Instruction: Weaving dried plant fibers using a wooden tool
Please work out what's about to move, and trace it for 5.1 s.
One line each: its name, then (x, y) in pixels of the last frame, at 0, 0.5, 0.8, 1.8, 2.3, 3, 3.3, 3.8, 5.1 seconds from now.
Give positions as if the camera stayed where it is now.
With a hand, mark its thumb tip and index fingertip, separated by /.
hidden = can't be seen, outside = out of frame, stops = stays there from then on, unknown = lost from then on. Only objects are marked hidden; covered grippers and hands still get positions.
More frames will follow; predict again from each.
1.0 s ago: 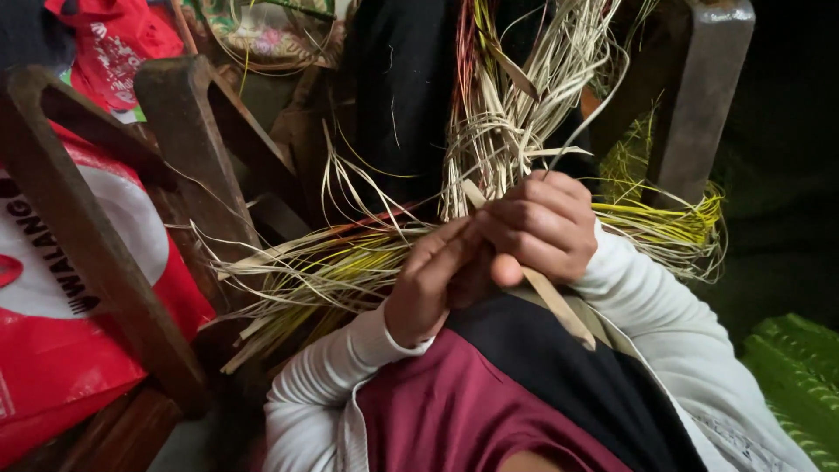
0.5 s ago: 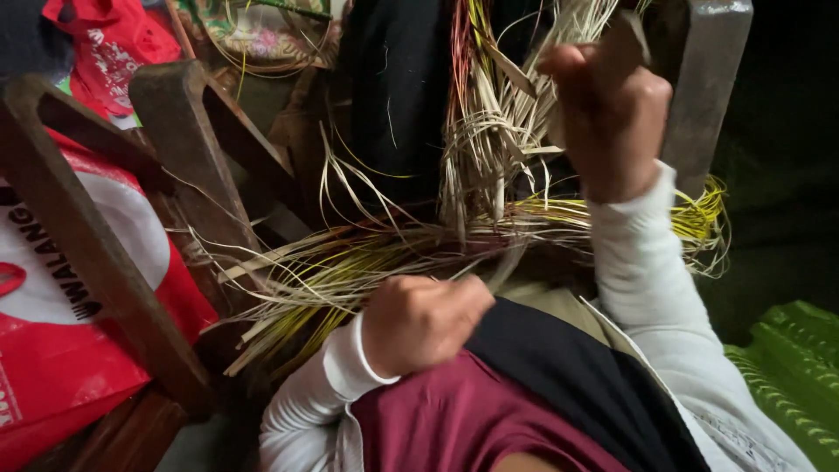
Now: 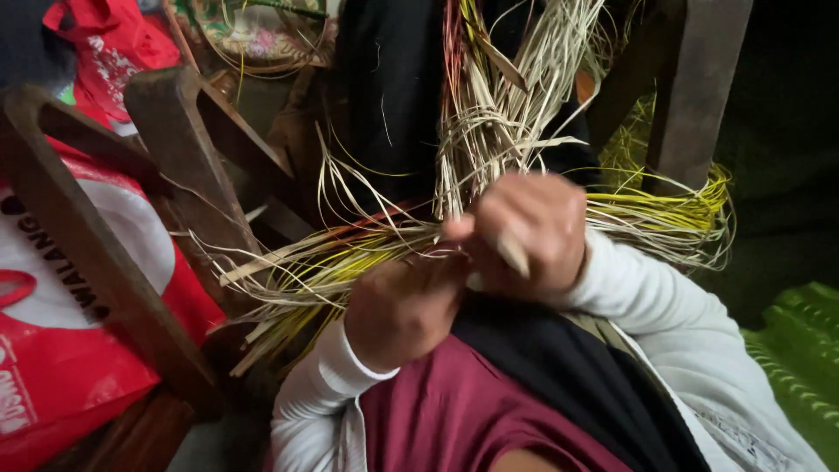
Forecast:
flat wooden tool: (506, 252) (636, 179) (483, 186) (514, 133) (466, 165) (546, 185) (499, 206) (518, 193) (470, 239)
small bunch of pale fiber strips: (448, 249) (475, 131) (468, 135) (438, 193) (496, 140) (491, 176) (499, 156) (506, 163) (471, 247)
left hand: (459, 276)/(458, 274) (420, 197)/(437, 210) (421, 198)/(439, 221) (342, 252)/(334, 213) (464, 203)/(453, 196) (435, 214)/(438, 227) (439, 200)/(440, 206) (448, 197)/(456, 210) (442, 253)/(442, 259)
right hand: (462, 219)/(502, 234) (596, 200)/(599, 147) (493, 214)/(491, 203) (521, 139)/(520, 169) (467, 174)/(470, 194) (527, 136)/(521, 181) (470, 212)/(464, 199) (470, 193)/(479, 195) (460, 211)/(477, 267)

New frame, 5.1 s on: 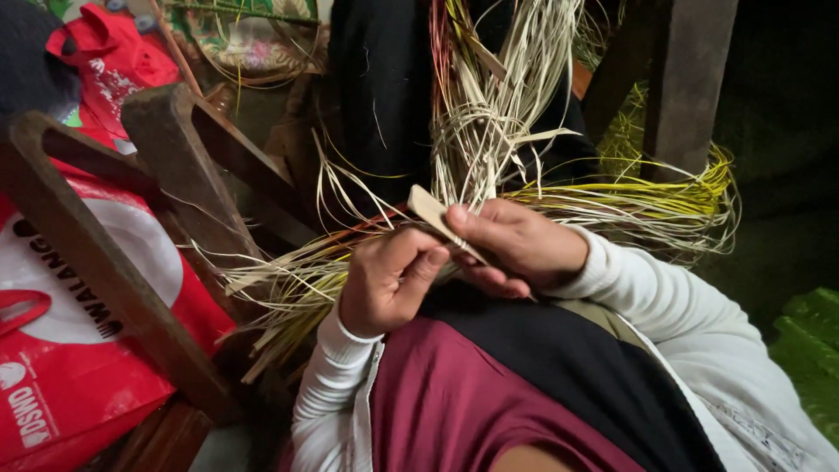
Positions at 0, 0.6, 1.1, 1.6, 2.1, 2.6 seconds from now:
flat wooden tool: (464, 237) (485, 174) (469, 189) (611, 62) (479, 185) (578, 127)
small bunch of pale fiber strips: (465, 245) (513, 195) (507, 176) (512, 146) (518, 160) (496, 127)
left hand: (436, 252)/(437, 259) (421, 224)/(425, 234) (453, 230)/(454, 235) (389, 212)/(398, 222) (452, 212)/(451, 225) (392, 202)/(401, 206)
right hand: (453, 210)/(473, 265) (593, 167)/(507, 148) (467, 211)/(445, 177) (660, 46)/(597, 134) (477, 188)/(459, 194) (599, 119)/(543, 145)

